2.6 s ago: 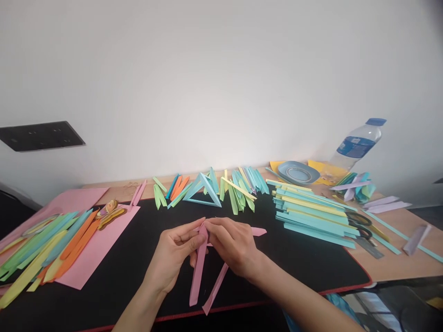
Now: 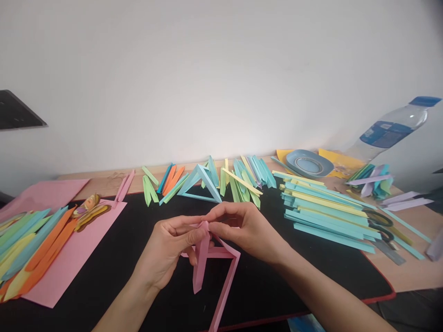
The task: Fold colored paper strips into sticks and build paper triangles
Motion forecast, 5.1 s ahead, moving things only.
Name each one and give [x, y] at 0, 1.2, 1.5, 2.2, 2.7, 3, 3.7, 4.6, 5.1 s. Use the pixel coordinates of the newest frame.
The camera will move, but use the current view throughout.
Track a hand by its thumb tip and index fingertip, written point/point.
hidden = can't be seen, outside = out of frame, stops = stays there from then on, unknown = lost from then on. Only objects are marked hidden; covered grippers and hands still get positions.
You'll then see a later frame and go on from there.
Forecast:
pink paper triangle frame: [215, 255] [214, 257] [212, 257] [214, 257] [215, 255] [213, 258] [215, 256] [204, 254] [205, 254]
left hand: [209, 229]/[210, 218] [209, 234]/[208, 225] [209, 234]/[209, 226] [209, 231]/[206, 223] [206, 234]/[206, 218] [204, 240]/[210, 233] [204, 234]/[210, 234] [205, 234]/[210, 244] [205, 234]/[212, 249]
right hand: [206, 226]/[204, 225] [204, 234]/[206, 233] [202, 240]/[208, 235] [209, 237]/[204, 232] [208, 234]/[204, 234] [210, 230]/[207, 233] [209, 225]/[200, 219] [217, 252]/[213, 237] [220, 251]/[216, 242]

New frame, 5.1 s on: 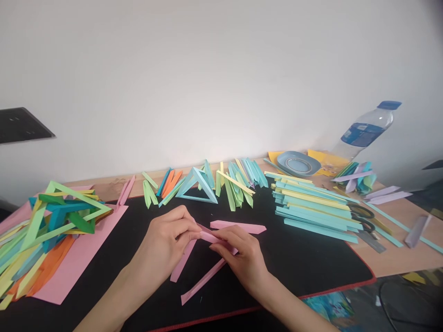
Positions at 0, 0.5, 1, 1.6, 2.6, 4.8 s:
pink paper triangle frame: [201, 247] [198, 250] [122, 188] [106, 176] [96, 186] [96, 186]
green and blue interlocked paper triangles: [62, 212] [62, 212] [62, 212] [62, 212] [52, 215] [36, 188]
folded pink paper stick: [238, 227] [228, 229] stops
left hand: [199, 227]/[204, 239] [186, 234]/[190, 241] [110, 169]/[107, 169] [92, 157]/[82, 159] [58, 196]/[48, 192] [121, 264]/[126, 252]
right hand: [213, 243]/[210, 236] [243, 232]/[235, 229] [246, 232]/[241, 231] [245, 232]/[240, 230] [242, 237]/[237, 230] [241, 234]/[240, 233]

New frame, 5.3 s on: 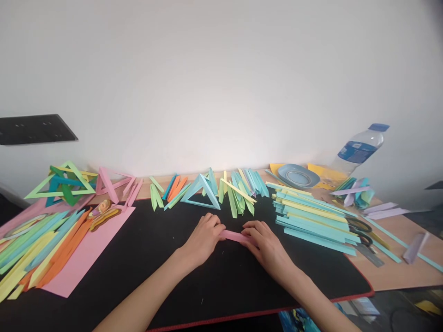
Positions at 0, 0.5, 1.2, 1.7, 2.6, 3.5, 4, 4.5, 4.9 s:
folded pink paper stick: [235, 237] [214, 217] [212, 217] [210, 207] [210, 205] [207, 212] [206, 203] [211, 212] [210, 204]
left hand: [223, 237]/[227, 232] [207, 216]/[209, 218] [204, 216]/[205, 223] [198, 207]/[199, 214] [197, 205]/[201, 208] [201, 205]/[203, 212] [191, 197]/[194, 204] [203, 211]/[202, 208] [197, 202]/[198, 203]
right hand: [245, 238]/[243, 237] [222, 220]/[222, 217] [219, 218]/[220, 222] [224, 203]/[228, 212] [226, 200]/[222, 202] [216, 214]/[218, 222] [224, 203]/[226, 211] [218, 217]/[216, 215] [226, 201]/[223, 210]

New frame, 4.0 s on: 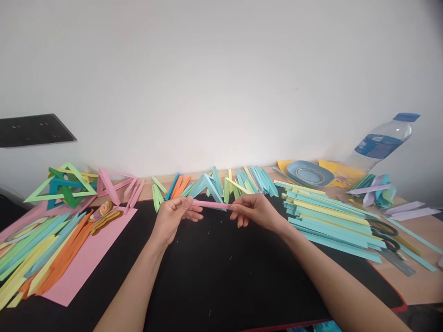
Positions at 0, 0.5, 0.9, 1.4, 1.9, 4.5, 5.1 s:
folded pink paper stick: [210, 205] [216, 214] [215, 205] [221, 200] [228, 220] [230, 196] [230, 196]
bundle of multicolored paper sticks: [44, 250] [44, 250] [44, 250] [44, 250] [44, 250] [1, 273] outside
left hand: [194, 199]/[197, 207] [207, 214]/[206, 211] [201, 204]/[202, 205] [201, 202]/[201, 208] [208, 208]/[206, 212] unknown
right hand: [231, 206]/[232, 213] [224, 221]/[221, 218] [232, 203]/[229, 213] [254, 178]/[249, 188] [232, 216]/[228, 230] [65, 246]/[76, 247] [64, 250]/[70, 251]

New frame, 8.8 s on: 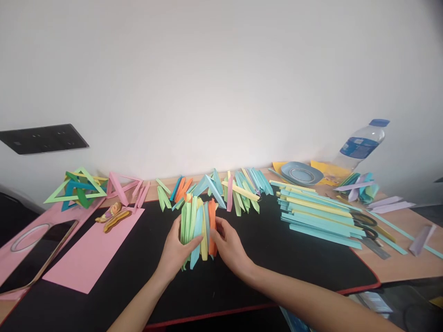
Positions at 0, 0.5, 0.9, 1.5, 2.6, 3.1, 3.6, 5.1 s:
bundle of multicolored paper sticks: [198, 231] [226, 230] [250, 184] [219, 214] [244, 203] [245, 199] hidden [237, 177]
light blue paper pyramid frame: [208, 190] [208, 190] [208, 190] [208, 190] [208, 190] [205, 192] [196, 191] [194, 191]
left hand: [201, 232]/[189, 214] [236, 248]/[223, 210] [239, 216]/[236, 195] [237, 242]/[217, 201] [212, 210]/[209, 197] [194, 192]/[194, 182] [185, 196]/[184, 180] [217, 211]/[226, 203]
right hand: [211, 227]/[207, 218] [215, 226]/[222, 215] [240, 179]/[247, 175] [214, 235]/[228, 198] [227, 213]/[230, 209] [232, 205]/[234, 201] unknown

